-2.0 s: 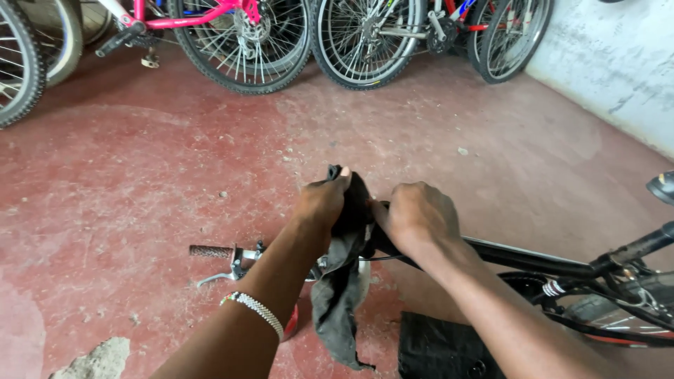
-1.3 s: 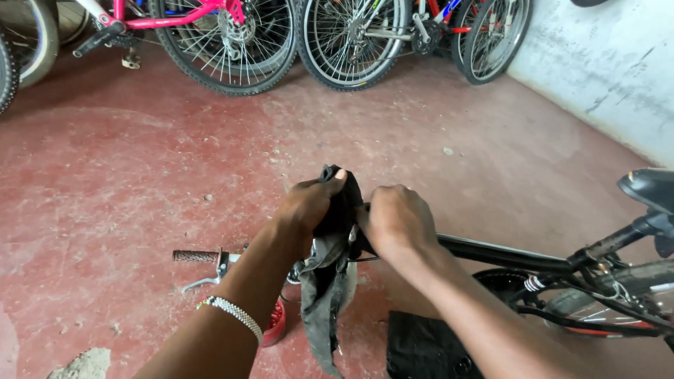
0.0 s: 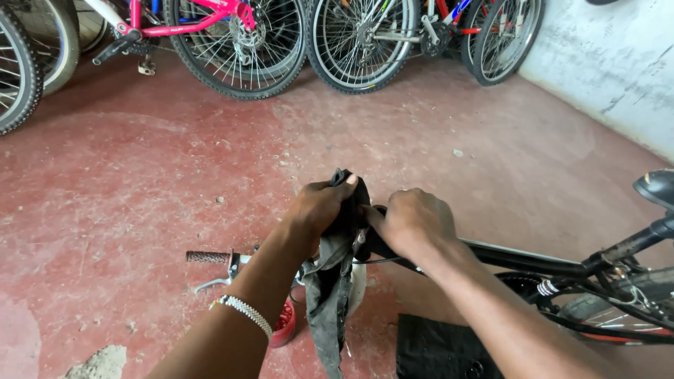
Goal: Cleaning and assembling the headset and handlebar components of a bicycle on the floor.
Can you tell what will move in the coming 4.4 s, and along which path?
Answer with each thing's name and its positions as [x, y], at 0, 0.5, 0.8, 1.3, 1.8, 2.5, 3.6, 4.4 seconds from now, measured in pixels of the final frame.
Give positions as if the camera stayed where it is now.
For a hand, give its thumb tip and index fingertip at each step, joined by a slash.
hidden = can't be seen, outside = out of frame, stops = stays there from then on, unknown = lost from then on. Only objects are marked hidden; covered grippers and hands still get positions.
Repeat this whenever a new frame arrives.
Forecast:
left hand: [366, 182]/[350, 189] [365, 186]/[350, 191] [364, 193]/[352, 200] [359, 191]/[348, 201] [359, 193]/[346, 202] [365, 196]/[352, 202] [359, 198]/[347, 204] [362, 198]/[348, 206]
right hand: [369, 215]/[395, 221] [374, 221]/[392, 215] [375, 215]/[398, 222] [371, 214]/[390, 209] [373, 222]/[383, 214] [368, 216]/[389, 223] [362, 214]/[386, 219] [376, 212]/[389, 216]

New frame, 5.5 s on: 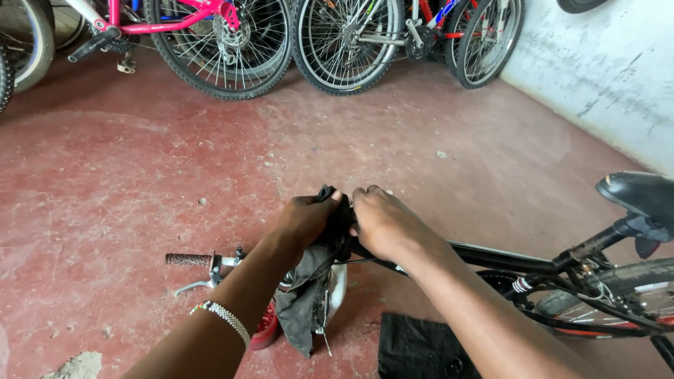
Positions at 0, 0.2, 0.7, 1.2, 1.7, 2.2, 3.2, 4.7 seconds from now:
left hand: [349, 203]/[337, 212] [351, 201]/[337, 213] [350, 200]/[336, 214] [348, 202]/[335, 217] [345, 192]/[333, 214] [342, 194]/[326, 216] [336, 191]/[322, 211] [336, 191]/[327, 216]
right hand: [355, 230]/[359, 209] [360, 223]/[364, 214] [362, 208]/[365, 224] [366, 221]/[368, 223] [350, 213]/[376, 219] [357, 222]/[372, 220] [355, 228]/[360, 213] [354, 206]/[366, 210]

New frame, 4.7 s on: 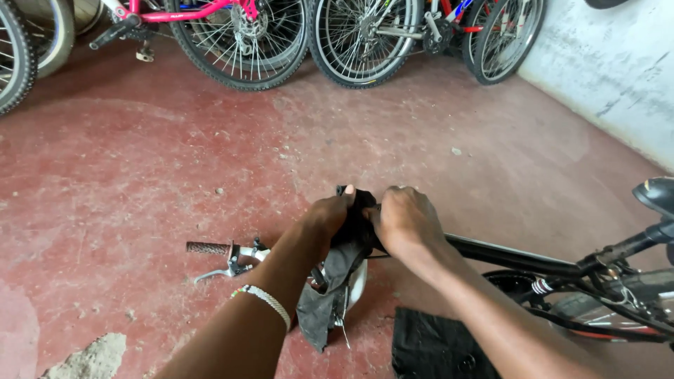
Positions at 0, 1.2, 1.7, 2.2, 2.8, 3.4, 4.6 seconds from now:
dark grey cleaning rag: [336, 265] [382, 220] [348, 265] [324, 255] [337, 309] stops
left hand: [362, 190]/[351, 215] [399, 237]/[407, 215] [392, 222]/[400, 211] [354, 196]/[341, 202] [360, 234]/[366, 250] [360, 234]/[357, 244] [366, 233]/[360, 240]
right hand: [379, 205]/[391, 209] [406, 214]/[401, 204] [410, 199]/[418, 205] [383, 228]/[385, 195] [366, 212]/[388, 211] [365, 222]/[385, 212] [365, 214]/[391, 217]

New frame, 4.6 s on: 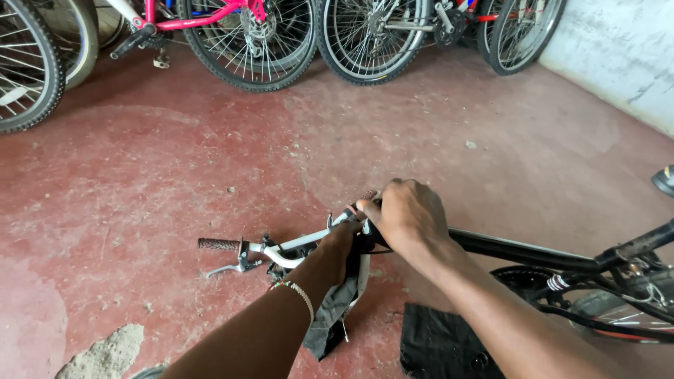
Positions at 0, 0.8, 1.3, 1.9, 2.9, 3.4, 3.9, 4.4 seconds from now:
dark grey cleaning rag: [337, 300] [339, 302] [333, 303] [330, 299] [337, 299] [340, 302] [356, 283] [351, 342]
left hand: [367, 225]/[361, 232] [374, 232]/[364, 236] [376, 236]/[367, 237] [367, 236]/[362, 235] [362, 219]/[352, 235] [364, 245]/[364, 254] [343, 236]/[350, 244] [295, 263]/[314, 266]
right hand: [362, 205]/[390, 208] [366, 196]/[391, 210] [368, 215]/[386, 196] [364, 213]/[383, 192] [358, 195]/[394, 214] [365, 192]/[395, 220] [400, 277]/[397, 284] [339, 304]/[332, 331]

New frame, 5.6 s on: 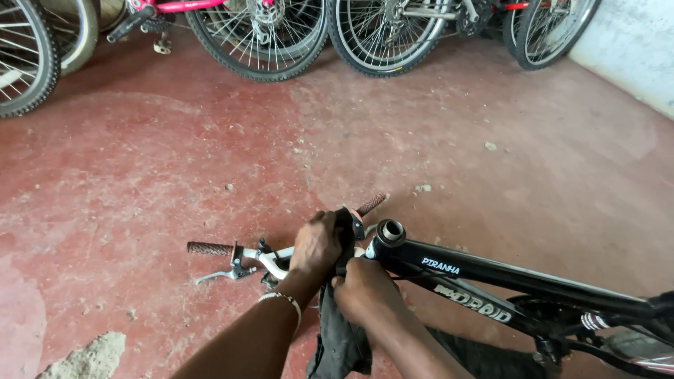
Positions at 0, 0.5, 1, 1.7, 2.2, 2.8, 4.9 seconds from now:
dark grey cleaning rag: [337, 311] [336, 310] [334, 308] [332, 319] [335, 312] [334, 303] [314, 308]
left hand: [342, 227]/[337, 227] [333, 223]/[331, 232] [321, 208]/[322, 216] [341, 224]/[330, 219] [332, 215]/[327, 218] [317, 215]/[316, 228] [329, 229]/[331, 230]
right hand: [339, 283]/[350, 285] [335, 276]/[342, 283] [335, 273]/[347, 275] [328, 287]/[354, 279] [337, 278]/[348, 274] [337, 289]/[347, 293] [348, 249]/[351, 253]

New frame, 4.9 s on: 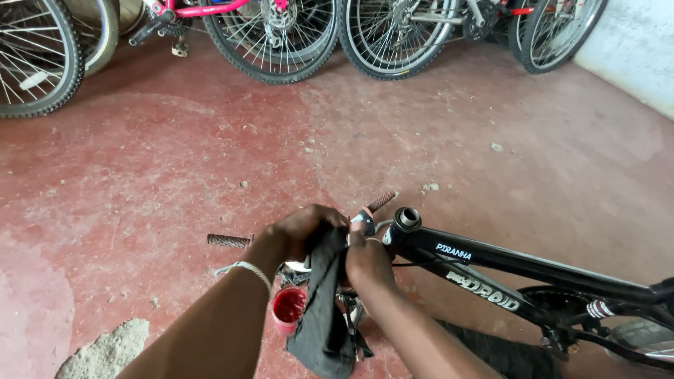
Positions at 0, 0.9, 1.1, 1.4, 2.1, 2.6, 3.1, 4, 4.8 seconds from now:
dark grey cleaning rag: [324, 297] [329, 317] [327, 314] [322, 306] [326, 300] [334, 297] [329, 296] [330, 293] [328, 285]
left hand: [339, 222]/[341, 223] [334, 242]/[329, 243] [345, 229]/[347, 232] [334, 221]/[343, 217] [340, 227]/[341, 227] [350, 219]/[352, 218] [348, 218]/[353, 216] [345, 213]/[352, 207] [341, 212]/[354, 204]
right hand: [358, 239]/[360, 245] [341, 254]/[336, 249] [339, 256]/[335, 250] [337, 248]/[341, 255] [350, 233]/[356, 237] [354, 221]/[373, 236] [357, 223]/[356, 223] [351, 212]/[352, 210] [356, 212]/[354, 211]

